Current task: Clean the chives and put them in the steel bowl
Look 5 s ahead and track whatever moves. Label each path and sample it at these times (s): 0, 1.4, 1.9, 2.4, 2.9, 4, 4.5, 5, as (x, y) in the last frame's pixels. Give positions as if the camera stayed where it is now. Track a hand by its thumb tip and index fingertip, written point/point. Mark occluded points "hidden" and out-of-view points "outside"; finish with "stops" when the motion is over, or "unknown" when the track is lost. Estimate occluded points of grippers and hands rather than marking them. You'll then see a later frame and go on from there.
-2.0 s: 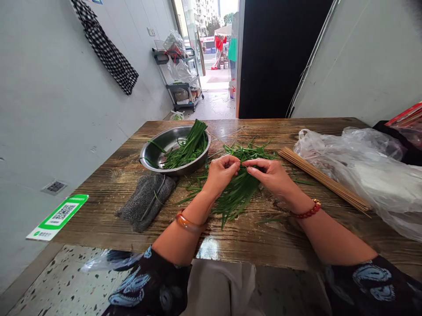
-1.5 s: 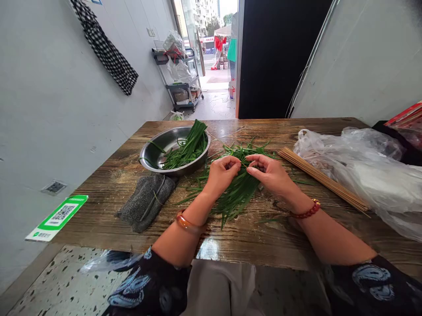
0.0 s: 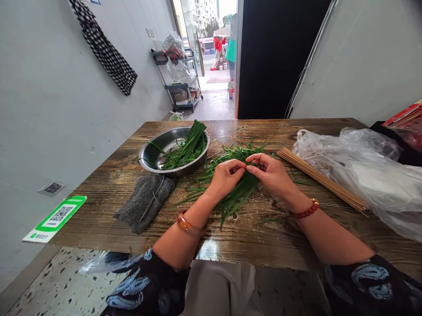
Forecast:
bamboo skewer threaded with chives: (241, 190) (237, 192) (245, 204) (242, 206) stops
loose pile of chives: (241, 155) (241, 155) (241, 155) (241, 155) (253, 160) (247, 158) stops
left hand: (246, 169)/(247, 171) (249, 168)/(239, 178) (260, 194)/(256, 199) (235, 168)/(240, 165) (233, 162)/(237, 160) (234, 162)/(239, 161) (236, 163)/(239, 161) (240, 163)/(239, 159)
right hand: (247, 168)/(246, 163) (246, 170)/(243, 162) (264, 153)/(259, 155) (268, 158)/(263, 155) (271, 155)/(270, 152) (264, 165)/(253, 159) (264, 152)/(257, 147) (254, 162)/(248, 157)

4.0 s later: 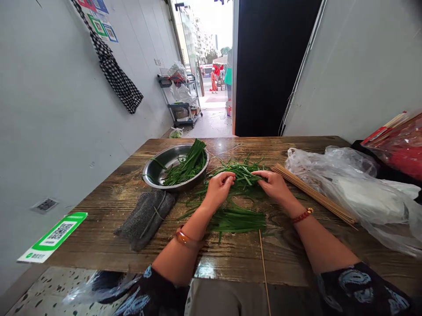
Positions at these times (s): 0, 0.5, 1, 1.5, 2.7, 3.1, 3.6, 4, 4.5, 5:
small bunch of chive leaves: hidden hidden (240, 176) (240, 183) (239, 186) (238, 187) (240, 188) (239, 190) (232, 181) (240, 189)
right hand: (260, 181)/(250, 175) (260, 169)/(253, 164) (251, 178)/(245, 173) (260, 178)/(254, 165) (250, 178)/(247, 179) (247, 180)/(245, 182) (246, 184)/(244, 185) (253, 172)/(250, 175) (235, 199)/(229, 197) (243, 182)/(240, 182)

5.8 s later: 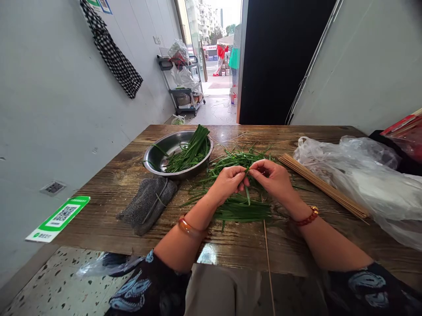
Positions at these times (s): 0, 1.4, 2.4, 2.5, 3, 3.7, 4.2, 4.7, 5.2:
small bunch of chive leaves: (247, 181) (237, 172) (246, 177) (246, 177) (247, 173) (248, 174) (246, 174) (247, 177) (247, 178)
left hand: (248, 174)/(250, 180) (236, 166)/(238, 169) (246, 169)/(246, 168) (247, 170)/(247, 169) (251, 171)/(249, 170) (250, 171)/(249, 172) (248, 170)/(246, 172) (252, 173)/(252, 176) (253, 171)/(254, 178)
right hand: (251, 171)/(250, 172) (245, 185)/(239, 180) (245, 173)/(247, 173) (245, 172)/(247, 174) (246, 171)/(250, 173) (252, 169)/(252, 170) (250, 172)/(249, 175) (252, 170)/(252, 173) (253, 170)/(254, 173)

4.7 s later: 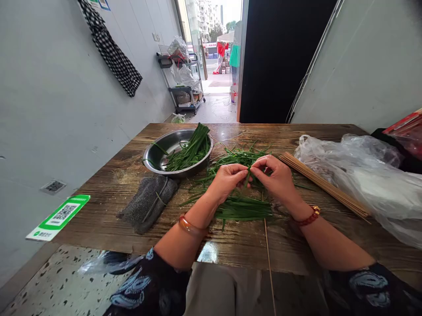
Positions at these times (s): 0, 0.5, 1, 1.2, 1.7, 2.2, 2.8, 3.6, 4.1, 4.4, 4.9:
small bunch of chive leaves: (248, 176) (247, 176) (248, 173) (248, 172) (241, 169) (239, 167) stops
left hand: (253, 172)/(252, 175) (254, 170)/(255, 176) (251, 171)/(250, 177) (249, 172)/(251, 178) (243, 167)/(244, 171) (241, 164)/(241, 169) (242, 165)/(245, 168) (243, 163)/(242, 165) (241, 166)/(241, 169) (238, 165)/(240, 167) (237, 164)/(241, 165)
right hand: (252, 169)/(253, 171) (253, 168)/(255, 171) (256, 164)/(253, 164) (251, 170)/(249, 171) (257, 165)/(254, 166) (254, 176)/(255, 175) (256, 169)/(253, 168) (260, 169)/(257, 167) (260, 168)/(258, 166) (260, 167)/(259, 168) (266, 157)/(263, 158)

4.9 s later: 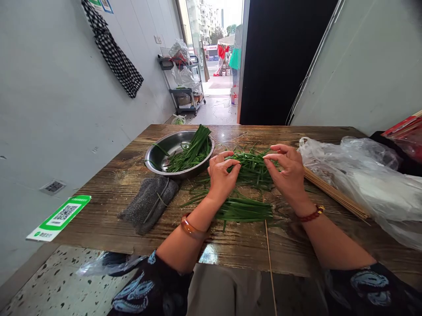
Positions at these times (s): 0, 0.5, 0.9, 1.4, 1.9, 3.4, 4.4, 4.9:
small bunch of chive leaves: (239, 166) (246, 174) (248, 173) (246, 177) (245, 178) (251, 171) stops
left hand: (239, 166)/(242, 166) (246, 167)/(248, 168) (250, 169)/(250, 168) (250, 170)/(252, 169) (248, 170)/(251, 170) (248, 171)/(251, 175) stops
right hand: (267, 159)/(264, 160) (247, 172)/(246, 175) (247, 171)/(248, 176) (248, 172)/(250, 178) (248, 173)/(249, 179) (258, 162)/(251, 167) (252, 168)/(253, 172) (256, 168)/(254, 172)

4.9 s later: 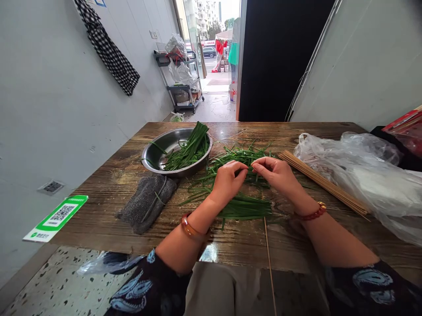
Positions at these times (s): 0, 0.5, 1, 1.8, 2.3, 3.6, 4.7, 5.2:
bamboo skewer threaded with chives: (245, 207) (244, 209) (240, 209) (240, 200) (235, 197) (240, 192) stops
small bunch of chive leaves: (249, 169) (242, 169) (241, 169) (240, 169) (238, 169) (241, 168) stops
left hand: (245, 170)/(249, 172) (243, 168)/(245, 171) (242, 167)/(243, 170) (241, 167)/(242, 168) stops
right hand: (254, 165)/(253, 169) (255, 193)/(266, 200) (248, 188)/(251, 194) (246, 177)/(250, 185) (246, 180)/(241, 175) (249, 172)/(243, 168) (251, 171)/(247, 156) (251, 171)/(246, 161)

